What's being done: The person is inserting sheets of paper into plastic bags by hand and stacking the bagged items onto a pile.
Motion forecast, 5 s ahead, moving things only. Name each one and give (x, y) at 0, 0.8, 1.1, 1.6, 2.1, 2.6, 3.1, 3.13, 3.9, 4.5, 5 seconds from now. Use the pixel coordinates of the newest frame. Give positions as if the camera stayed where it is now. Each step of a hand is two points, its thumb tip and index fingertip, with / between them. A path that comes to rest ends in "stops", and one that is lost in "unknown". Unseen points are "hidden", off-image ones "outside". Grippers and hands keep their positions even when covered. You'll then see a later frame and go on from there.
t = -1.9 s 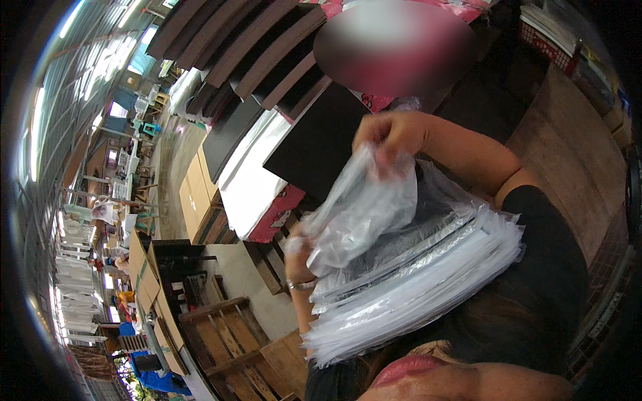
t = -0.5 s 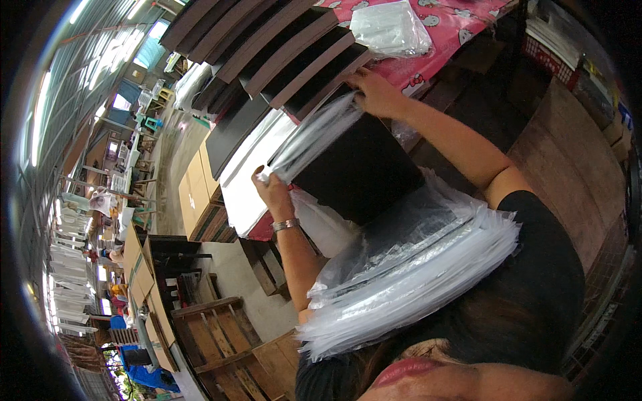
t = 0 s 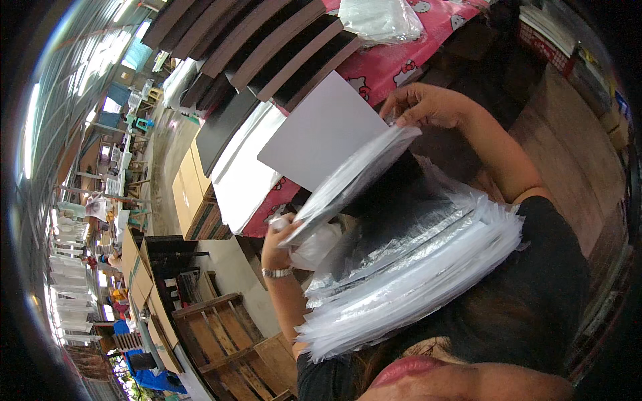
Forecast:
bunch of clear plastic bags: (316, 244) (305, 226) (305, 204) (320, 189) (325, 186) (309, 230) (355, 201) (357, 194) (304, 229) (304, 213) (303, 195)
black and white paper sheet: (366, 182) (394, 224) (393, 228) (393, 228) (393, 228) (393, 228) (393, 228) (393, 228) (393, 228) hidden hidden
black and white paper sheet: (323, 132) (323, 132) (323, 132) (323, 132) (323, 132) (323, 132) (323, 132) (323, 132) (355, 175) (388, 226) (388, 226)
left hand: (298, 223)/(299, 220) (283, 213)/(288, 201) (296, 198)/(283, 172) (297, 166)/(293, 162) (302, 165)/(298, 164) (257, 251)/(274, 232) (315, 243)/(320, 228) (315, 239)/(320, 226) (273, 211)/(272, 202) (316, 231)/(311, 222) (292, 186)/(278, 165)
right hand: (401, 125)/(386, 118) (395, 214)/(389, 214) (352, 182)/(334, 163) (301, 154)/(308, 150) (297, 137)/(300, 136) (384, 181)/(386, 179) (379, 101)/(360, 96) (376, 100)/(359, 95) (388, 119)/(369, 107) (407, 150)/(402, 145) (305, 162)/(287, 144)

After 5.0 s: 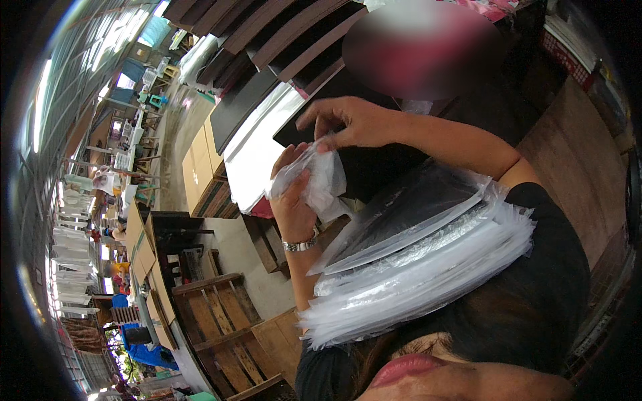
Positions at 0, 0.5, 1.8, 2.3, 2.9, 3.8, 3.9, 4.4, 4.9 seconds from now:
bunch of clear plastic bags: (316, 180) (327, 175) (320, 204) (327, 205) (326, 236) (306, 214) (312, 199) (336, 162) (323, 174)
black and white paper sheet: (366, 160) (366, 160) (366, 160) (368, 144) (374, 178) (407, 211) stops
left hand: (305, 171)/(293, 149) (306, 152)/(298, 156) (290, 225)/(299, 212) (274, 163)/(268, 154) (308, 211)/(310, 208) (281, 220)/(268, 192) (295, 196)/(285, 172) (282, 151)/(269, 136) (281, 154)/(286, 150)
right hand: (320, 148)/(304, 128) (306, 120)/(315, 121) (380, 131)/(385, 136) (367, 79)/(352, 64) (423, 127)/(405, 117) (436, 159)/(436, 156) (439, 158)/(440, 154) (330, 127)/(332, 118) (309, 142)/(293, 124)

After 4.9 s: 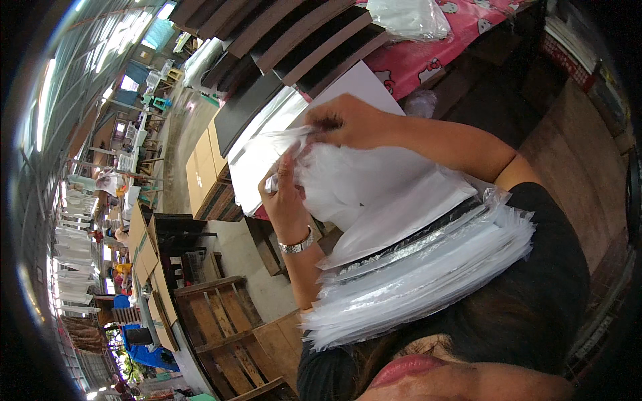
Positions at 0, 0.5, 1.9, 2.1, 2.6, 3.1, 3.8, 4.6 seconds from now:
bunch of clear plastic bags: (326, 175) (329, 169) (329, 211) (335, 196) (354, 183) (325, 210) hidden hidden
black and white paper sheet: (369, 160) (369, 160) (369, 160) (369, 160) (369, 160) (353, 141) (381, 202) (374, 205)
left hand: (284, 156)/(290, 152) (314, 154)/(292, 151) (251, 215)/(269, 209) (258, 207)/(269, 194) (297, 208)/(302, 193) (283, 159)/(271, 147) (335, 202)/(342, 200) (327, 217)/(328, 212)
right hand: (313, 144)/(297, 126) (311, 116)/(307, 114) (397, 155)/(400, 159) (393, 132)/(397, 136) (390, 105)/(382, 102) (376, 81)/(357, 64) (434, 152)/(426, 148) (427, 150)/(421, 149)

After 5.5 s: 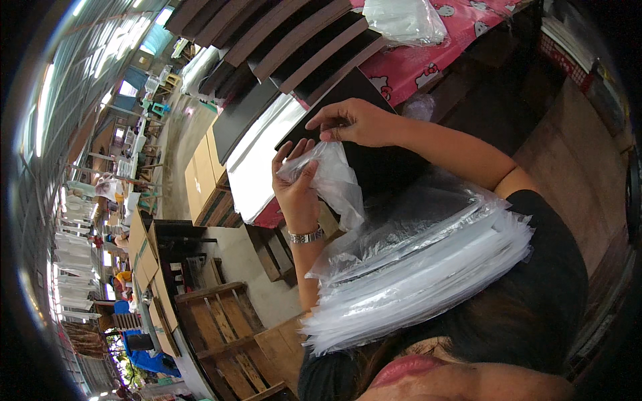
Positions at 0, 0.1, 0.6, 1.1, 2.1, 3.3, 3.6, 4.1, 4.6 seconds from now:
bunch of clear plastic bags: (331, 180) (331, 182) (346, 190) (341, 187) (350, 193) (331, 226) (325, 221) (315, 213) (338, 177)
black and white paper sheet: (369, 160) (369, 160) (369, 160) (369, 160) (369, 160) (381, 170) (377, 182) (395, 219) (412, 227)
left hand: (315, 164)/(293, 144) (317, 163)/(294, 146) (334, 176)/(330, 166) (328, 168)/(319, 160) (302, 243)/(309, 230) (302, 204)/(307, 206) (336, 212)/(336, 206) (287, 224)/(275, 205) (315, 172)/(295, 148)
right hand: (327, 149)/(314, 134) (324, 152)/(317, 143) (319, 124)/(321, 129) (319, 142)/(324, 142) (407, 141)/(386, 136) (407, 120)/(390, 113) (438, 163)/(429, 160) (414, 208)/(405, 199) (326, 141)/(328, 139)

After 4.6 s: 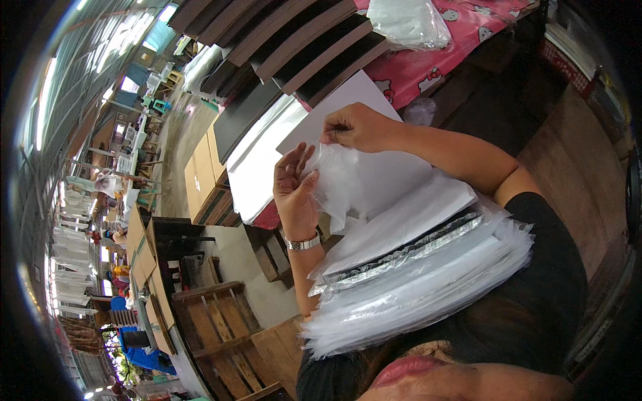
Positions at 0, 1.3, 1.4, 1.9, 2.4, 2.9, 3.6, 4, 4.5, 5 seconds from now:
bunch of clear plastic bags: (338, 180) (384, 164) (368, 171) (343, 145) (360, 189) hidden hidden hidden hidden hidden
bunch of clear plastic bags: hidden hidden hidden hidden hidden hidden hidden (235, 135) (335, 193) (327, 176)
black and white paper sheet: (373, 168) (373, 168) (373, 168) (367, 154) (368, 182) (384, 217) (380, 241) stops
left hand: (315, 175)/(295, 151) (321, 232)/(322, 220) (302, 217)/(302, 200) (297, 184)/(283, 166) (294, 216)/(290, 203) (347, 221)/(350, 219) (256, 174)/(255, 173) (220, 150)/(220, 148) (263, 204)/(266, 191) (308, 144)/(308, 140)
right hand: (327, 144)/(329, 142) (403, 108)/(388, 97) (403, 92)/(387, 85) (397, 103)/(380, 82) (410, 136)/(396, 119) (440, 167)/(431, 163) (407, 165)/(398, 165) (363, 136)/(350, 97) (348, 152)/(343, 146) (331, 132)/(324, 114)

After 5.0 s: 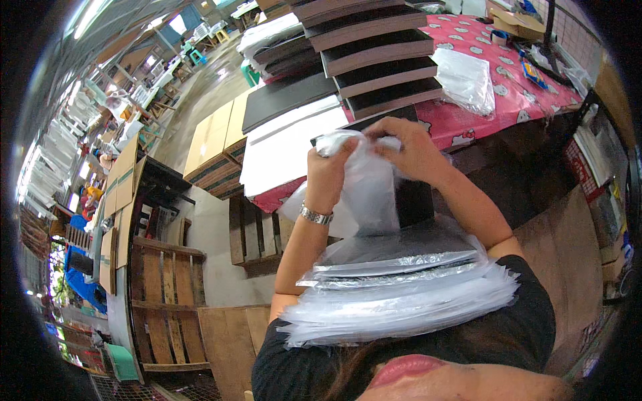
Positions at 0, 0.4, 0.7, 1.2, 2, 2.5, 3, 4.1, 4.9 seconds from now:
bunch of clear plastic bags: (356, 180) (358, 186) (361, 189) (368, 192) (363, 221) (349, 227) (355, 223) (275, 226) (350, 195)
black and white paper sheet: (409, 190) (409, 190) (409, 190) (409, 190) (409, 190) (409, 190) (398, 176) (402, 243) (404, 246)
left hand: (352, 145)/(352, 142) (349, 156)/(350, 152) (327, 143)/(333, 143) (351, 158)/(343, 160) (329, 242)/(337, 238) (305, 192)/(308, 191) (319, 187)/(312, 167) (246, 210)/(242, 205) (337, 169)/(327, 157)
right hand: (378, 144)/(378, 126) (367, 144)/(373, 144) (361, 140)/(372, 144) (376, 129)/(376, 134) (426, 192)/(424, 189) (439, 162)/(422, 145) (435, 149)/(429, 129) (403, 245)/(397, 236) (355, 153)/(362, 154)

